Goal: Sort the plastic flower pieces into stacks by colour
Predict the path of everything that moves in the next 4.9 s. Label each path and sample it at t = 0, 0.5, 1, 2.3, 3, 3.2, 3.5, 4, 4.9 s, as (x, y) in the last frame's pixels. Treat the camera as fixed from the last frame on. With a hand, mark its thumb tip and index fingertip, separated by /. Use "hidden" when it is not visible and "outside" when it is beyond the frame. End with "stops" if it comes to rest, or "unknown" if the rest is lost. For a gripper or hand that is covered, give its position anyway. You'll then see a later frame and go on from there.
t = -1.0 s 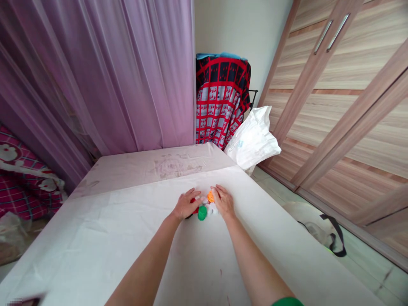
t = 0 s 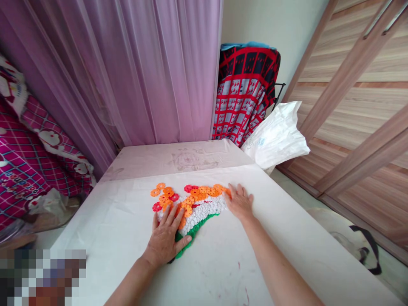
pile of mixed-colour plastic flower pieces: (190, 212) (179, 216) (180, 215) (178, 210) (186, 224) (187, 224) (189, 219) (185, 214) (178, 206)
left hand: (188, 237)/(184, 209) (192, 266)/(198, 231) (176, 197)/(173, 187) (169, 178)/(167, 174) (176, 274)/(176, 225) (181, 271)/(176, 222) (191, 224)/(183, 196) (184, 230)/(184, 202) (175, 212)/(170, 195)
right hand: (226, 192)/(230, 184) (186, 206)/(180, 198) (175, 249)/(171, 229) (174, 242)/(168, 227) (205, 180)/(206, 176) (190, 185)/(190, 181) (194, 190)/(191, 184) (189, 215)/(193, 193) (188, 208)/(190, 192)

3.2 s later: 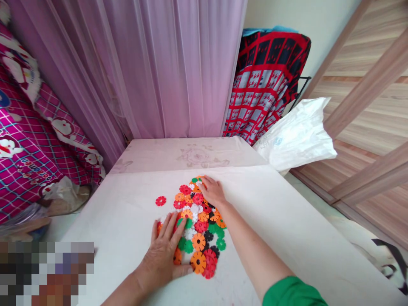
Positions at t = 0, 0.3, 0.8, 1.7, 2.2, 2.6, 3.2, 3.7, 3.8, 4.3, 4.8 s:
pile of mixed-colour plastic flower pieces: (196, 224) (199, 220) (194, 214) (187, 206) (188, 200) (187, 198) (185, 204) stops
orange flower piece: hidden hidden hidden hidden hidden hidden hidden (199, 201) (200, 202) (222, 211) (218, 210)
left hand: (190, 273)/(185, 222) (200, 225)/(193, 195) (193, 231)/(193, 201) (184, 210)/(179, 192) (189, 224)/(181, 199) (182, 227)/(176, 208) (182, 230)/(182, 214) (155, 210)/(152, 198) (153, 207)/(150, 197) (146, 206)/(143, 197) (149, 207)/(148, 198)
right hand: (199, 184)/(199, 179) (205, 190)/(201, 183) (198, 215)/(203, 192) (196, 207)/(199, 190) (199, 230)/(201, 206) (193, 228)/(188, 213) (196, 217)/(189, 214) (195, 204)/(200, 197) (195, 203)/(200, 197) (221, 213)/(221, 207) (220, 210)/(219, 203)

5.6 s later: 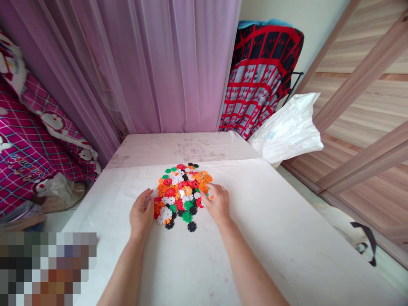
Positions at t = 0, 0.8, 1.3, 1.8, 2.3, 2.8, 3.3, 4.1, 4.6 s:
orange flower piece: (205, 189) (215, 199) (214, 199) (215, 200) (215, 200) hidden hidden hidden hidden
orange flower piece: hidden hidden hidden (188, 192) (222, 198) (214, 198) stops
right hand: (205, 192)/(205, 187) (217, 204)/(214, 198) (214, 200)/(212, 197) (187, 196)/(184, 188) (223, 202)/(223, 197) (216, 203)/(214, 198) (216, 203)/(214, 198) (167, 197)/(162, 189) (194, 197)/(189, 198)

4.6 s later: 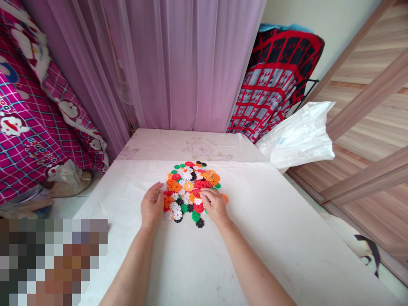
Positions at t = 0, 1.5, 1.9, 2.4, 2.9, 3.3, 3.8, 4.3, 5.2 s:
right hand: (202, 194)/(197, 194) (228, 196)/(229, 192) (224, 200)/(224, 196) (225, 203)/(226, 198) (225, 202)/(226, 198) (189, 200)/(191, 194) (192, 201)/(192, 192) (189, 199)/(192, 188) (214, 186)/(219, 172)

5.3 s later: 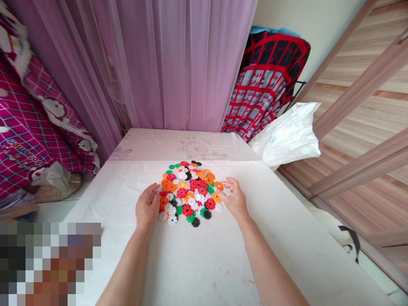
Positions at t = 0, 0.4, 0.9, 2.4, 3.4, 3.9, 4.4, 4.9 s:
orange flower piece: (219, 185) (218, 194) (218, 195) (219, 195) hidden hidden hidden hidden
orange flower piece: hidden hidden hidden (213, 188) (217, 196) stops
right hand: (218, 189)/(225, 178) (219, 200)/(223, 189) (219, 201)/(221, 189) (212, 193)/(212, 186) (219, 199)/(217, 194) (218, 199)/(216, 195) (212, 178)/(212, 172) (214, 178)/(215, 172)

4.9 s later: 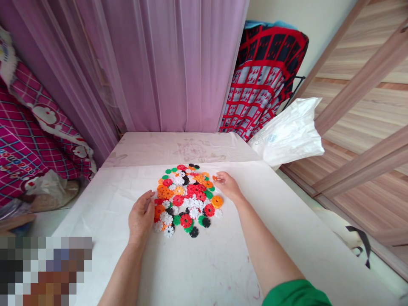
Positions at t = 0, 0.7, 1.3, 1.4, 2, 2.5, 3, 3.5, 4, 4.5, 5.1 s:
orange flower piece: (216, 178) (217, 200) (217, 200) (217, 200) (217, 200) (217, 201) (217, 201) hidden hidden hidden hidden
orange flower piece: hidden hidden hidden hidden hidden (208, 181) (221, 191) (218, 200) (216, 200) stops
left hand: (151, 200)/(154, 193) (151, 200)/(154, 193) (151, 200)/(154, 193) (151, 201)/(154, 193) (151, 201)/(154, 193) (151, 200)/(154, 193) (152, 200)/(154, 193) (151, 200)/(153, 193) (143, 199)/(144, 191) (125, 196)/(128, 190) (131, 195)/(131, 191)
right hand: (213, 182)/(214, 175) (219, 204)/(216, 190) (218, 206)/(215, 189) (217, 206)/(215, 189) (217, 206)/(215, 189) (209, 188)/(207, 180) (220, 196)/(221, 190) (220, 207)/(218, 197) (221, 206)/(219, 195) (174, 216)/(168, 213) (183, 213)/(180, 212)

